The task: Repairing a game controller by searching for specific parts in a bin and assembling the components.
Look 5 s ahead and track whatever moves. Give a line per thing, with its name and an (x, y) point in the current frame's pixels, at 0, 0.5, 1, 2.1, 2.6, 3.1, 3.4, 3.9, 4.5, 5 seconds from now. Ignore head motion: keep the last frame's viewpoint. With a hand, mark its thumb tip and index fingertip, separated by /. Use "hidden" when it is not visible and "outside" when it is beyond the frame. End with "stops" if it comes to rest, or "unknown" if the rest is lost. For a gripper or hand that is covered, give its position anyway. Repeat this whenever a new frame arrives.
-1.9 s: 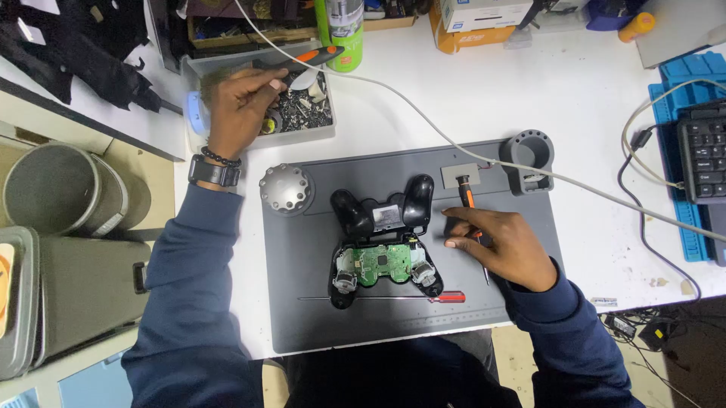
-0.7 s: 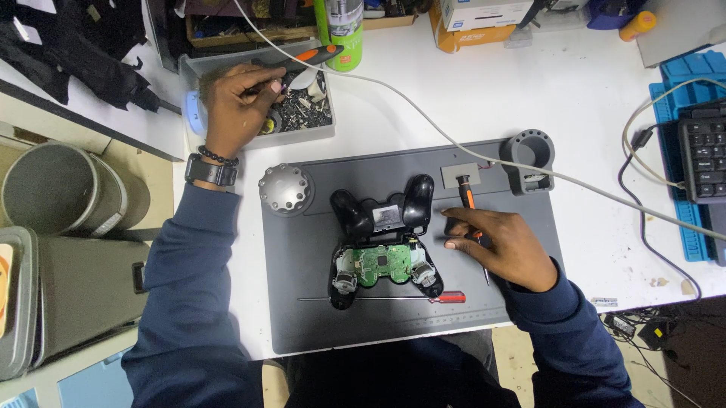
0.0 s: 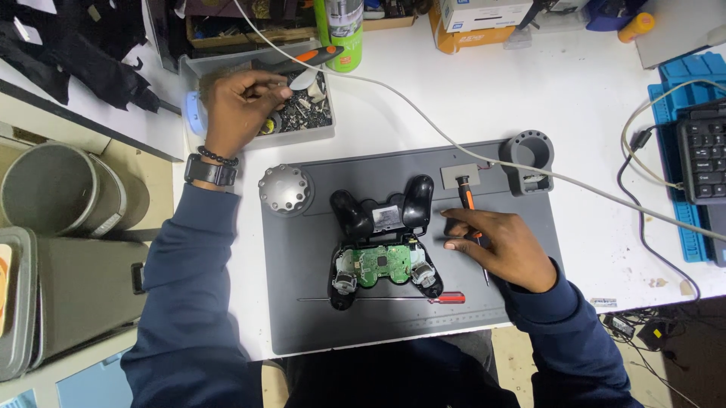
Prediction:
left hand: (289, 89)/(286, 81) (281, 77)/(278, 79) (287, 88)/(283, 75) (284, 86)/(281, 79) (280, 85)/(278, 81) (278, 85)/(277, 85) (284, 85)/(282, 81) (292, 94)/(295, 83) (297, 112)/(292, 71) (297, 112)/(285, 80)

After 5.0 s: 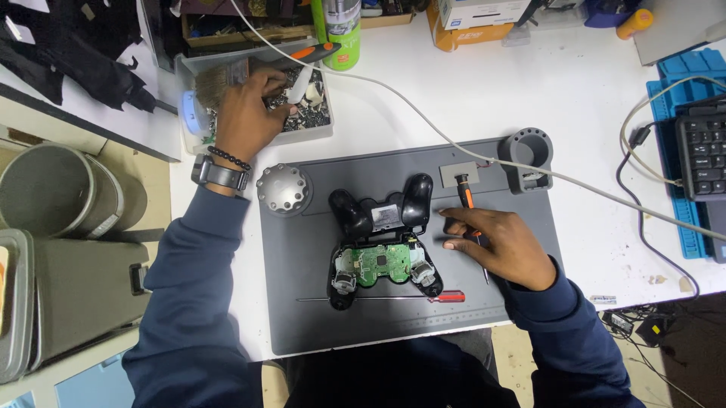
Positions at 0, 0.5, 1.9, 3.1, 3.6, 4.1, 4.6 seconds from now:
clear plastic parts bin: (258, 96) (258, 96) (257, 98) (275, 332) (363, 373) (366, 395) (367, 382)
left hand: (295, 110)/(283, 79) (285, 105)/(292, 85) (194, 142)/(181, 110) (187, 405)/(158, 368) outside/(262, 384) outside outside/(282, 389)
right hand: (447, 246)/(442, 213) (445, 246)/(440, 213) (320, 99)/(327, 100) (363, 297)/(367, 310) (439, 371)/(431, 352) (449, 399)/(444, 388) (441, 389)/(441, 360)

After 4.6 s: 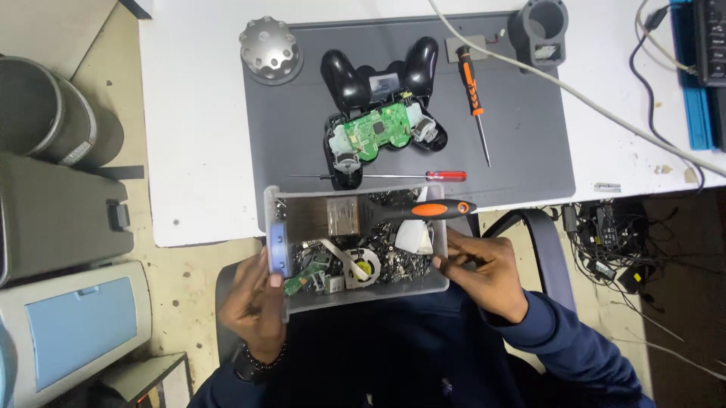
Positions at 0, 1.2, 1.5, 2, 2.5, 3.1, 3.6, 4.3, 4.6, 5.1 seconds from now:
small white connector: hidden hidden hidden (436, 216) (459, 234) (427, 239) (417, 234) (420, 235) (421, 236) (422, 227)
small white plastic squeeze bottle: (412, 235) (412, 235) (385, 226) stops
left hand: (280, 277)/(263, 255) (290, 290)/(270, 256) (283, 281)/(268, 256) (286, 284)/(274, 257) (263, 265)/(270, 240) (259, 264)/(267, 238) (260, 263)/(268, 238) (261, 264)/(267, 238) (262, 264)/(267, 240) (274, 281)/(274, 254)
right hand: (435, 260)/(435, 230) (436, 264)/(415, 244) (435, 231)/(388, 222) (438, 226)/(425, 207) (456, 256)/(460, 230) (425, 244)/(422, 234) (421, 248)/(417, 225) (424, 248)/(412, 223) (412, 256)/(426, 228) (429, 229)/(419, 214)

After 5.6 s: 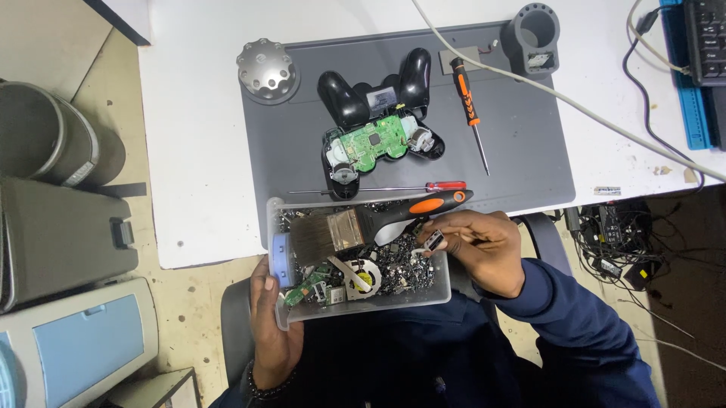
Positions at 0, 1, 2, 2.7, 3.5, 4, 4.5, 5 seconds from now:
small white connector: (433, 241) (419, 225) (430, 234) (408, 260) hidden hidden (400, 274) (400, 274)
left hand: (266, 278)/(272, 252) (277, 291)/(275, 260) (295, 296)/(275, 270) (266, 278)/(273, 252) stops
right hand: (436, 236)/(430, 228) (431, 238)/(427, 192) (436, 247)/(444, 222) (418, 275)/(402, 248) (358, 300)/(333, 273) (367, 283)/(344, 274) (392, 237)/(378, 229) (385, 233)/(380, 225)

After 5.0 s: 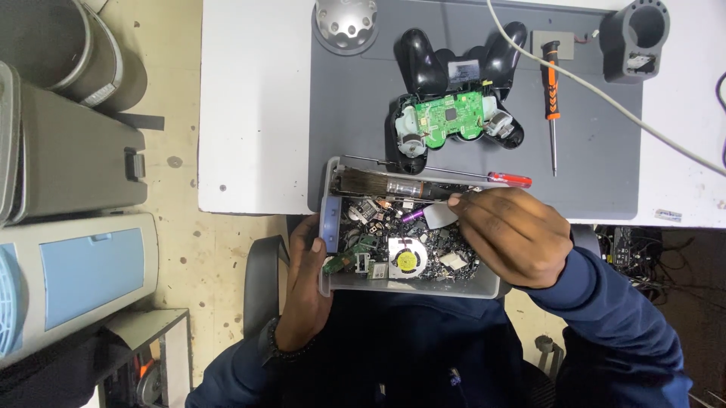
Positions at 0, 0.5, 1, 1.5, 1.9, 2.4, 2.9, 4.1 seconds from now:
paintbrush with black and orange handle: (437, 190) (435, 202) (435, 202) (435, 202) (435, 202) (433, 192) (432, 195) (435, 207)
small cooling fan with yellow label: (407, 260) (407, 260) (407, 260) (398, 259) (412, 236) (428, 222) (429, 233) (388, 274)
right hand: (460, 216)/(457, 207) (466, 254)/(454, 245) (464, 290)/(427, 271) (433, 273)/(396, 257) (436, 255)/(416, 228) (460, 235)/(447, 217) (455, 240)/(449, 227) (492, 226)/(479, 199)

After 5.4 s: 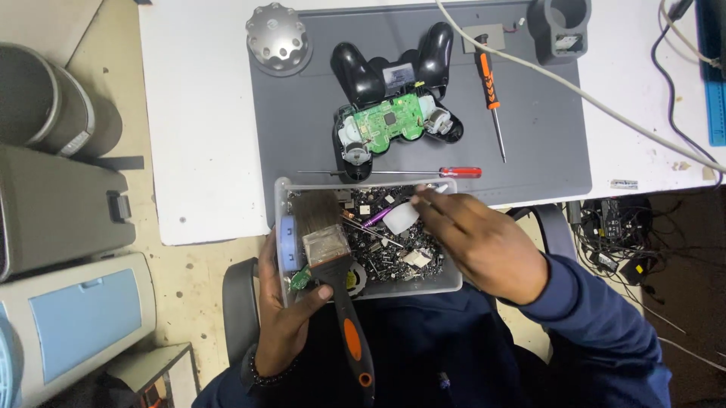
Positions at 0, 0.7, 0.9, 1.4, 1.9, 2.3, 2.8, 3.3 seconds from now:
paintbrush with black and orange handle: (336, 279) (336, 281) (336, 281) (360, 276) (493, 218) (570, 198) (552, 193) (677, 84)
small white plastic squeeze bottle: (403, 216) (402, 259) stops
left hand: (327, 288)/(281, 227) (328, 288)/(279, 228) (328, 289)/(279, 229) (300, 287)/(280, 229) (296, 286)/(280, 230) (294, 285)/(279, 228) (296, 283)/(280, 230) (301, 279)/(282, 228)
right hand: (441, 235)/(412, 205) (444, 239)/(418, 219) (403, 251)/(379, 227) (331, 287)/(323, 286) (442, 227)/(442, 205) (513, 200)/(518, 179) (500, 195)/(509, 172) (651, 74)/(668, 37)

